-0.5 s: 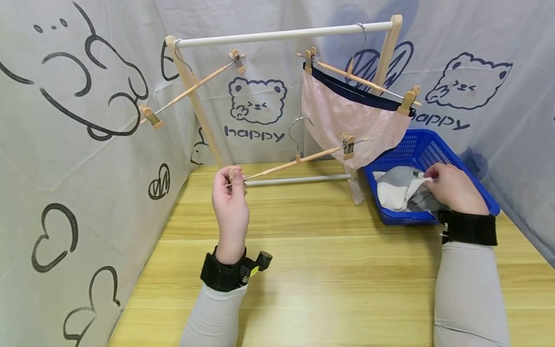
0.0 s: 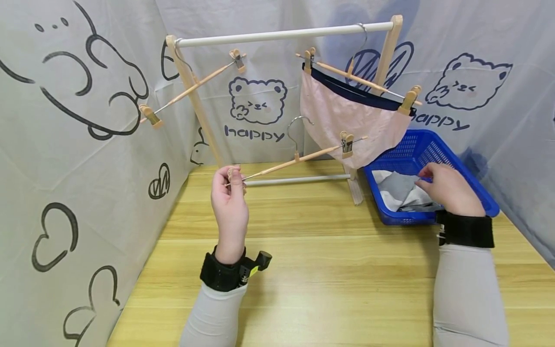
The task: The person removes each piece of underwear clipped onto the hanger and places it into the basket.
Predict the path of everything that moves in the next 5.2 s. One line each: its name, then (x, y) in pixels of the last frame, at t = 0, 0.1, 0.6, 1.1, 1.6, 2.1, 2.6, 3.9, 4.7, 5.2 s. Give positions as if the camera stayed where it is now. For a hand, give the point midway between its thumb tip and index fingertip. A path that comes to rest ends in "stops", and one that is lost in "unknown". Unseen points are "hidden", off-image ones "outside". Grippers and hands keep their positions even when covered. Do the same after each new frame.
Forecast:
wooden clip hanger: (297, 160) (297, 160) (295, 158) (281, 141) (260, 108) (250, 89) (247, 84) (244, 78) (239, 81) (239, 81)
left hand: (236, 169) (236, 169) (234, 168) (219, 157) (198, 130) (192, 114) (194, 106) (198, 96) (194, 103) (195, 100)
right hand: (417, 180) (413, 179) (407, 173) (407, 167) (409, 161) (408, 160) (405, 160) (398, 164) stops

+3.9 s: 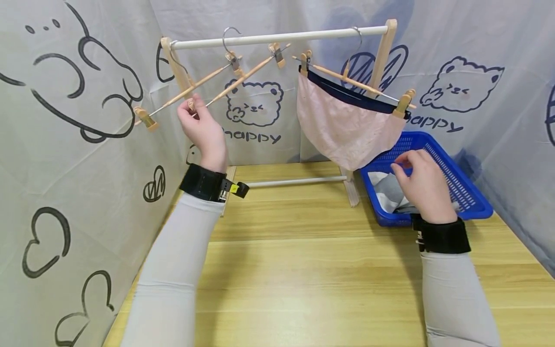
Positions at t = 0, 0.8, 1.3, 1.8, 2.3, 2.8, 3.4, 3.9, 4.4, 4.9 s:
left hand: (193, 98) (189, 105) (191, 103) (187, 101) (182, 99) (203, 104) (243, 106) (278, 105) (317, 108) (340, 110)

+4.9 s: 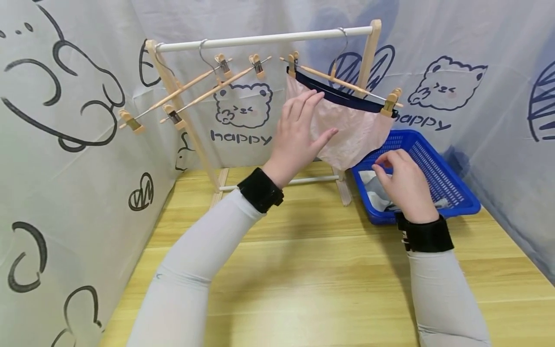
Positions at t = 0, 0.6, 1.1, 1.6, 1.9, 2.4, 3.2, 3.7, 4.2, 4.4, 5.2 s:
wooden clip hanger: (333, 79) (333, 79) (333, 79) (333, 79) (333, 79) (329, 81) (321, 81) (316, 81) (310, 81) (309, 80) (305, 81)
pink underwear with navy trim: (343, 123) (343, 123) (343, 123) (343, 123) (356, 143) (353, 147) (302, 114) (299, 112) (296, 112) stops
left hand: (328, 111) (349, 104) (360, 103) (366, 102) (367, 102) (365, 104) (356, 98) (350, 97) (342, 104) (343, 107) (339, 110)

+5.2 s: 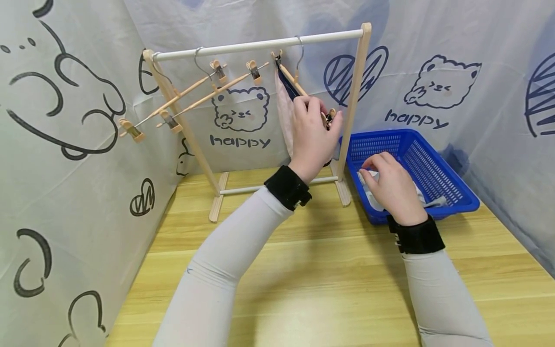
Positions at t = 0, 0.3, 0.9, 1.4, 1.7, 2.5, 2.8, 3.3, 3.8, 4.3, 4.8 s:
left hand: (331, 112) (325, 113) (318, 113) (314, 116) (312, 117) (311, 120) (311, 121) (308, 122) (306, 123) stops

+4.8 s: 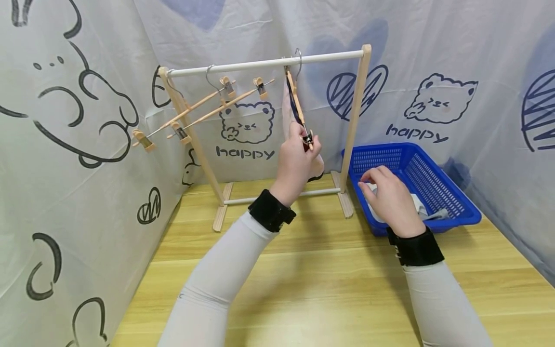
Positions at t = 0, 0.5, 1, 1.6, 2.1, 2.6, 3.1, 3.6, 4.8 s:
wooden clip hanger: (295, 94) (297, 96) (299, 105) (302, 124) (301, 129) (301, 131) (302, 132) (304, 133) (317, 140)
pink underwear with navy trim: (289, 116) (292, 119) (298, 130) (309, 155) (309, 157) (308, 158) (311, 160) (311, 163) (318, 176)
left hand: (308, 137) (308, 147) (309, 159) (306, 175) (304, 180) (300, 182) (293, 183) (290, 186) (281, 188)
right hand: (360, 184) (360, 184) (359, 185) (357, 185) (350, 182) (340, 163) (332, 132) (328, 109) (337, 99)

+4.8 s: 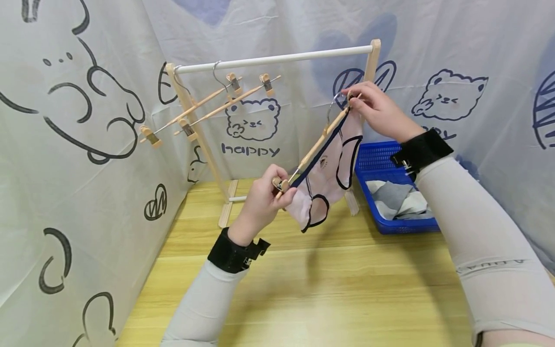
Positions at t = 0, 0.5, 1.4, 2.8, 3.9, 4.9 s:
wooden clip hanger: (325, 137) (324, 137) (325, 146) (325, 163) (323, 169) (321, 175)
pink underwear with navy trim: (325, 173) (325, 178) (330, 188) (327, 201) (324, 206) (328, 206)
left hand: (288, 185) (276, 178) (267, 175) (264, 181) (262, 186) (290, 182)
right hand: (345, 95) (355, 104) (368, 119) (374, 144) (372, 152) (369, 155)

